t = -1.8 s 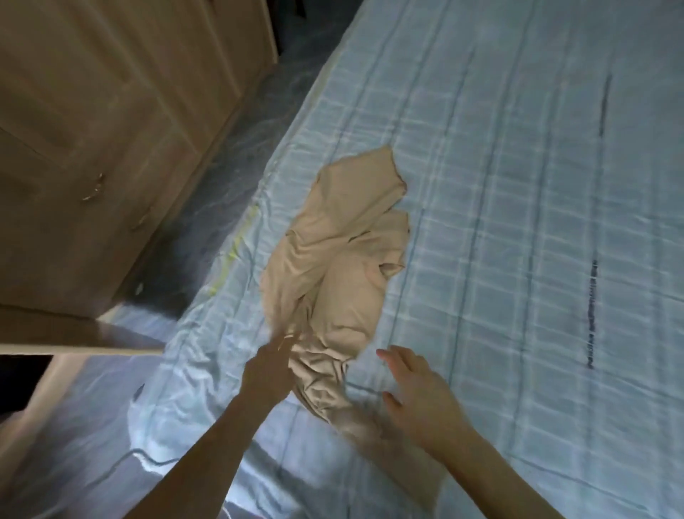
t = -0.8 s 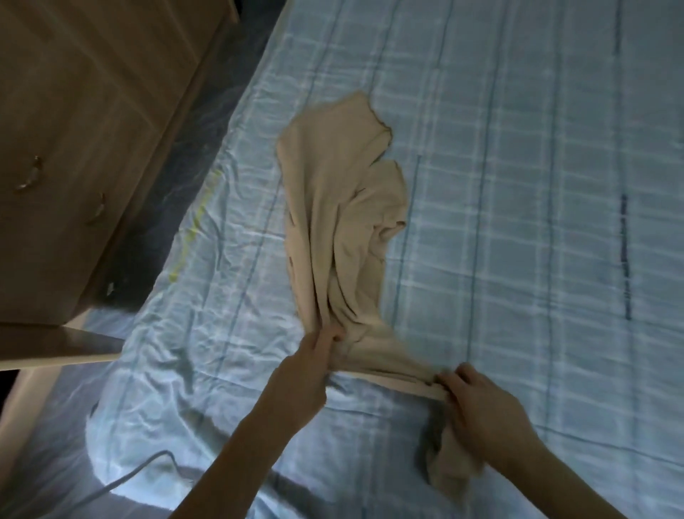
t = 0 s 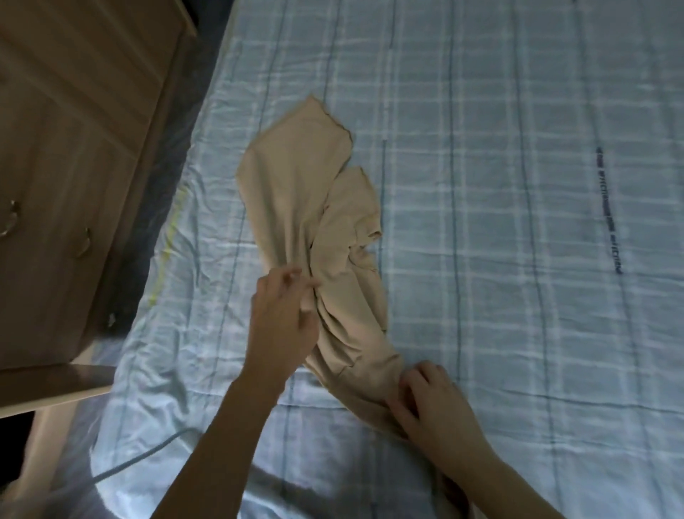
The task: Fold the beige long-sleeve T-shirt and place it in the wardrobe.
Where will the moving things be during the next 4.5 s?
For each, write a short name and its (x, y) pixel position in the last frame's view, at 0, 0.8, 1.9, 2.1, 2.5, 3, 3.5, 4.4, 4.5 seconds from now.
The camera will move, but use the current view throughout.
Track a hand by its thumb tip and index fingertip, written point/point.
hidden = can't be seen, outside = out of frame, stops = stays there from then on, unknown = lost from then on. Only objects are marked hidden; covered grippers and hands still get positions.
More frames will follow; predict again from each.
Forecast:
beige long-sleeve T-shirt: (326, 273) (311, 284) (510, 116) hidden (679, 160) (532, 211) (543, 174) outside (618, 115)
left hand: (306, 317)/(318, 285) (278, 289)/(300, 254) unknown
right hand: (388, 403)/(402, 397) (360, 328)/(374, 312) unknown

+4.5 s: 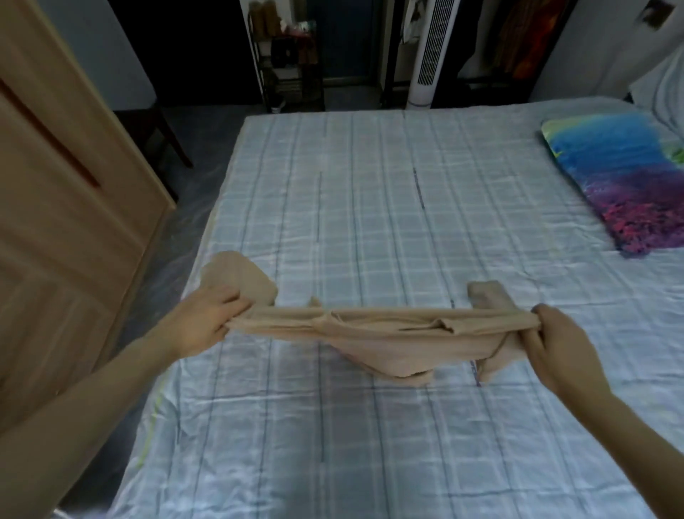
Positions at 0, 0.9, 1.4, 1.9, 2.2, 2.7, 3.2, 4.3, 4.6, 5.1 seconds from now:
beige long-sleeve T-shirt: (390, 345) (351, 462) (346, 458) (352, 458) (354, 452) (352, 421) (351, 429) (353, 412) (360, 407) (372, 454)
left hand: (228, 322)/(245, 309) outside (298, 377)/(294, 365) (328, 315)/(304, 329) (320, 352)/(312, 356) (312, 291)/(302, 295) (310, 317)/(297, 320) (446, 460)/(456, 455) (443, 452)/(454, 440) (417, 438)/(427, 436)
right hand: (528, 323)/(534, 333) outside (414, 378)/(422, 356) (416, 406)/(405, 387) (440, 387)/(429, 396) (430, 333)/(435, 332) (418, 337)/(419, 336) (502, 380)/(501, 383) (576, 412)/(577, 417) (619, 443)/(618, 441)

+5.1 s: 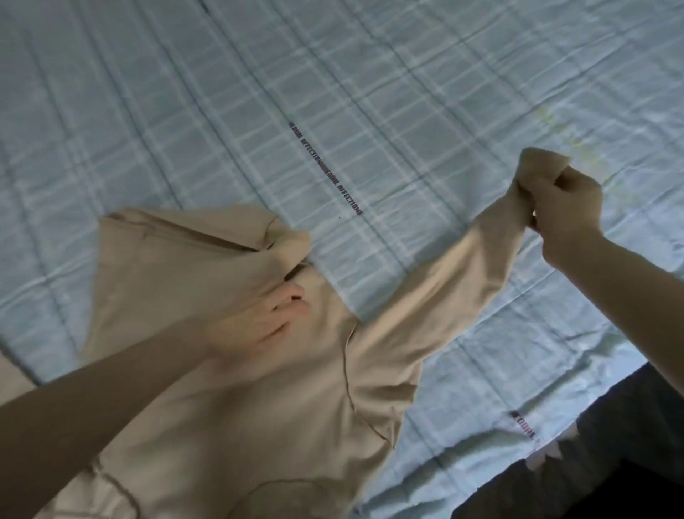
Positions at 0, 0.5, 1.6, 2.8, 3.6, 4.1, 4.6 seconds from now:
beige long-sleeve T-shirt: (235, 375) (216, 374) (224, 378) (147, 391) (147, 430) (237, 376) (238, 379)
left hand: (289, 320)/(304, 309) (163, 357)/(167, 329) outside outside unknown
right hand: (525, 179)/(522, 177) (213, 446)/(213, 440) (255, 435)/(252, 422) outside (82, 435)/(113, 439) (338, 408)/(319, 406) (347, 358)/(347, 349)

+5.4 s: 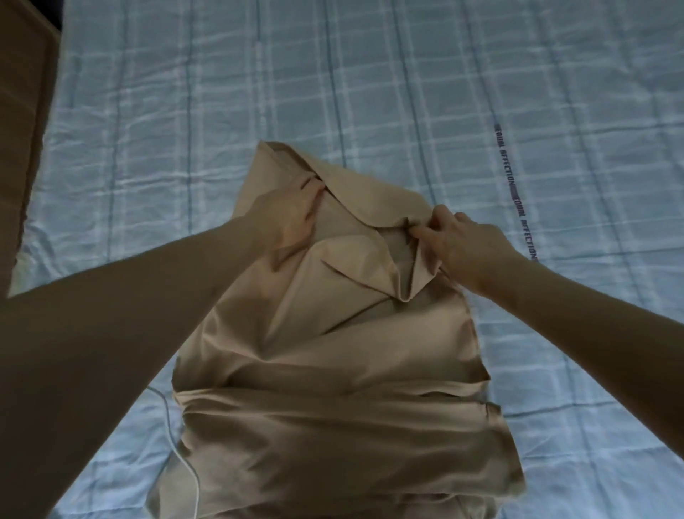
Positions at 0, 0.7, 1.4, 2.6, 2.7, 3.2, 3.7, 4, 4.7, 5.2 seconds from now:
beige long-sleeve T-shirt: (337, 358) (332, 334) (333, 372) (339, 443) (337, 442) (336, 445) (331, 452) (332, 439) (327, 476) (329, 505)
left hand: (315, 212)/(320, 185) (184, 131)/(175, 134) (159, 226)/(171, 219) outside outside (204, 330)/(200, 358) (191, 342)/(184, 341) (192, 333)/(174, 320) (194, 405)/(209, 389) outside
right hand: (435, 256)/(414, 226) (469, 130)/(473, 128) (499, 201)/(505, 196) outside/(495, 515) outside/(489, 516) (458, 334)/(463, 366) (453, 345)/(437, 340) (468, 326)/(489, 302) (449, 396)/(431, 374) outside

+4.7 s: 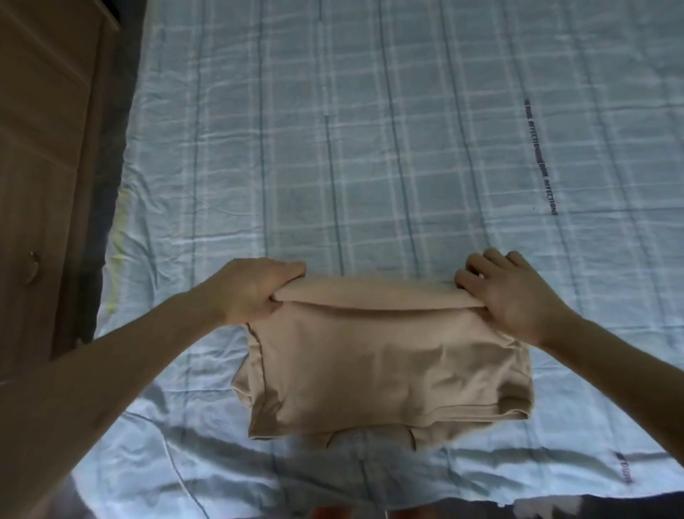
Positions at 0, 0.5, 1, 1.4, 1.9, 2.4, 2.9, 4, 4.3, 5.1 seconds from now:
beige long-sleeve T-shirt: (387, 355) (382, 389) (392, 390) (390, 394) (361, 415) (304, 412) (313, 407) (180, 409) hidden hidden
left hand: (283, 298)/(296, 286) (295, 451)/(297, 405) (390, 392)/(390, 353) (369, 397)/(372, 360) (310, 386)/(317, 382) (229, 397)/(199, 379) (285, 373)/(295, 339) (130, 418)/(105, 389) unknown
right hand: (484, 304)/(470, 286) (498, 450)/(482, 405) (437, 380)/(426, 337) (448, 389)/(454, 360) (346, 394)/(343, 368) (304, 366)/(293, 327) (334, 377)/(310, 356) (256, 402)/(215, 321) unknown

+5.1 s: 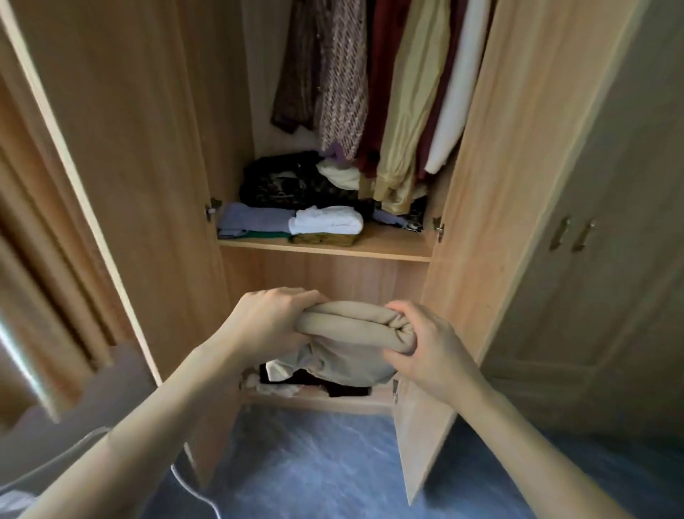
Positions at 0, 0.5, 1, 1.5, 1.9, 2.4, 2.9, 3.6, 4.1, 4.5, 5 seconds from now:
beige long-sleeve T-shirt: (347, 340) (298, 275) (327, 236) (315, 216) (321, 184) (331, 198) stops
left hand: (312, 334)/(331, 302) (274, 265)/(281, 247) (315, 226)/(315, 215) (305, 209)/(306, 201) (305, 181)/(308, 171) (307, 199)/(318, 193) (325, 213)/(328, 196) (328, 214)/(328, 201) (324, 222)/(321, 209) (321, 234)/(317, 218) (316, 230)/(312, 211)
right hand: (389, 353)/(383, 313) (331, 271)/(326, 247) (343, 227)/(345, 210) (336, 213)/(332, 193) (343, 190)/(338, 175) (353, 209)/(347, 196) (343, 207)/(342, 198) (342, 215)/(341, 200) (353, 220)/(355, 202) (360, 232)/(365, 216) (357, 231)/(362, 215)

